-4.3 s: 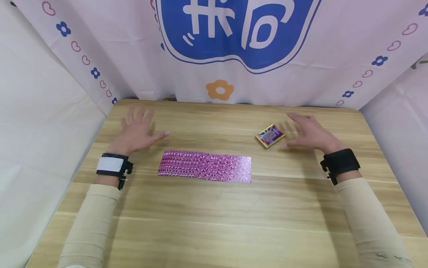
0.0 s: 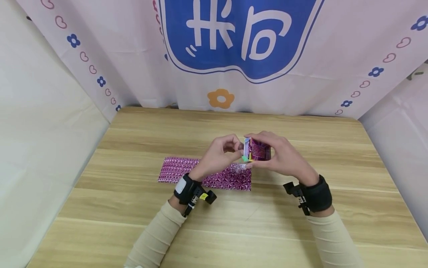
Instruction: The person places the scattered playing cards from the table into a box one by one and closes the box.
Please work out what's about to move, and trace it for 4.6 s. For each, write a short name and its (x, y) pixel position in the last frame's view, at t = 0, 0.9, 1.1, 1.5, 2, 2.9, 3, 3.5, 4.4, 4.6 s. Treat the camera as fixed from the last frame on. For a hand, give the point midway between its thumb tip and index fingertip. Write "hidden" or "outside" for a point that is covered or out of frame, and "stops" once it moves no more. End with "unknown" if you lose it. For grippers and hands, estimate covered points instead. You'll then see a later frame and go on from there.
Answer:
purple and gold card box: (257, 150) (259, 150) (258, 150) (257, 144) (259, 147) (280, 159) (281, 159) (276, 159) stops
pink patterned playing card: (242, 178) (242, 178) (242, 178) (242, 178) (242, 178) (242, 178) (242, 176) (244, 175) (244, 146) (243, 143)
left hand: (234, 154) (243, 148) (242, 147) (238, 143) (239, 145) (241, 166) (240, 171) (244, 175) (241, 141) (238, 135)
right hand: (241, 152) (246, 147) (244, 147) (244, 142) (245, 146) (263, 157) (265, 159) (260, 159) stops

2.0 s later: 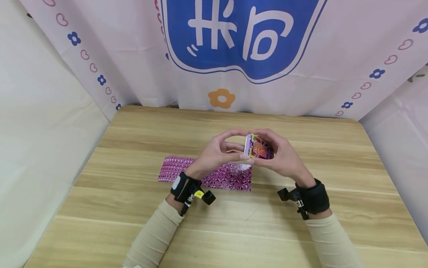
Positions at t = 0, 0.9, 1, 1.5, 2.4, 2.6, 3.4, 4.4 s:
purple and gold card box: (259, 147) (280, 159) (282, 160) (276, 160) (276, 161) (276, 161) (276, 161) (269, 163)
pink patterned playing card: (241, 178) (241, 178) (242, 176) (244, 176) (245, 147) (243, 143) (253, 154) hidden
left hand: (240, 145) (241, 166) (240, 171) (244, 175) (242, 141) (239, 135) (250, 149) (252, 160)
right hand: (245, 147) (264, 157) (265, 159) (260, 159) (260, 160) (259, 159) (259, 160) (254, 162)

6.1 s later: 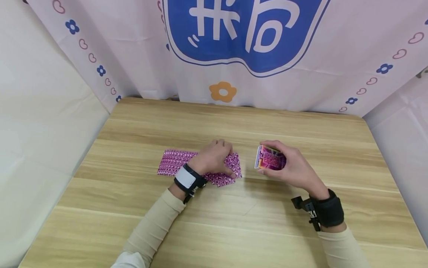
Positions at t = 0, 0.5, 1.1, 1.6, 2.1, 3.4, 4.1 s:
pink patterned playing card: (232, 166) (231, 158) (244, 137) (251, 144) (253, 147) (258, 156) hidden
left hand: (228, 164) (228, 161) (236, 128) (242, 134) (249, 144) (251, 156) (240, 151)

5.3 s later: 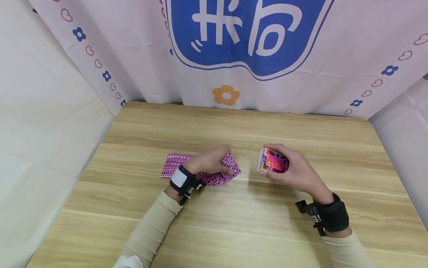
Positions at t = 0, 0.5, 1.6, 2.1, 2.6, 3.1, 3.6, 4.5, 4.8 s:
pink patterned playing card: (229, 165) (239, 148) (252, 155) (256, 155) (259, 158) hidden hidden hidden hidden
pink patterned playing card: hidden (226, 179) (226, 179) (226, 179) (226, 179) (226, 179) (226, 179) (224, 169) (224, 165)
left hand: (226, 166) (234, 145) (246, 150) (247, 151) (249, 156) (252, 164) (252, 164) (217, 164) (218, 163)

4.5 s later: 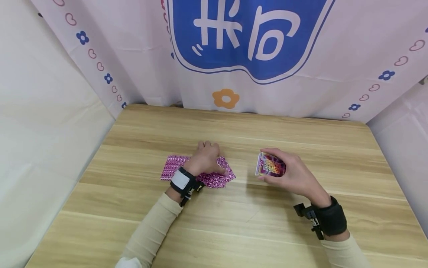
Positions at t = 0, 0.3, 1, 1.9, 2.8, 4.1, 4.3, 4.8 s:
pink patterned playing card: (224, 170) (224, 167) (238, 155) (248, 149) (253, 159) hidden hidden hidden
left hand: (217, 166) (218, 165) (234, 153) (242, 144) (248, 155) (251, 166) (250, 165) (219, 164)

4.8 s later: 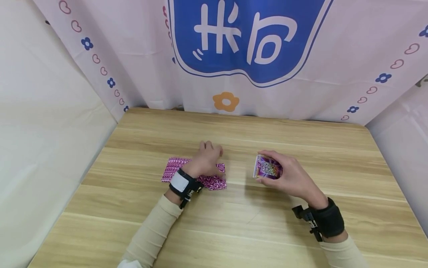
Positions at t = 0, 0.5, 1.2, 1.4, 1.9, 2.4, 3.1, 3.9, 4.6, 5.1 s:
pink patterned playing card: (217, 177) (220, 175) (221, 175) (222, 173) (238, 153) (247, 152) (251, 155) (254, 159) (258, 163) hidden
left hand: (219, 166) (219, 170) (219, 171) (219, 171) (234, 149) (242, 145) (245, 148) (248, 153) (250, 159) (251, 166)

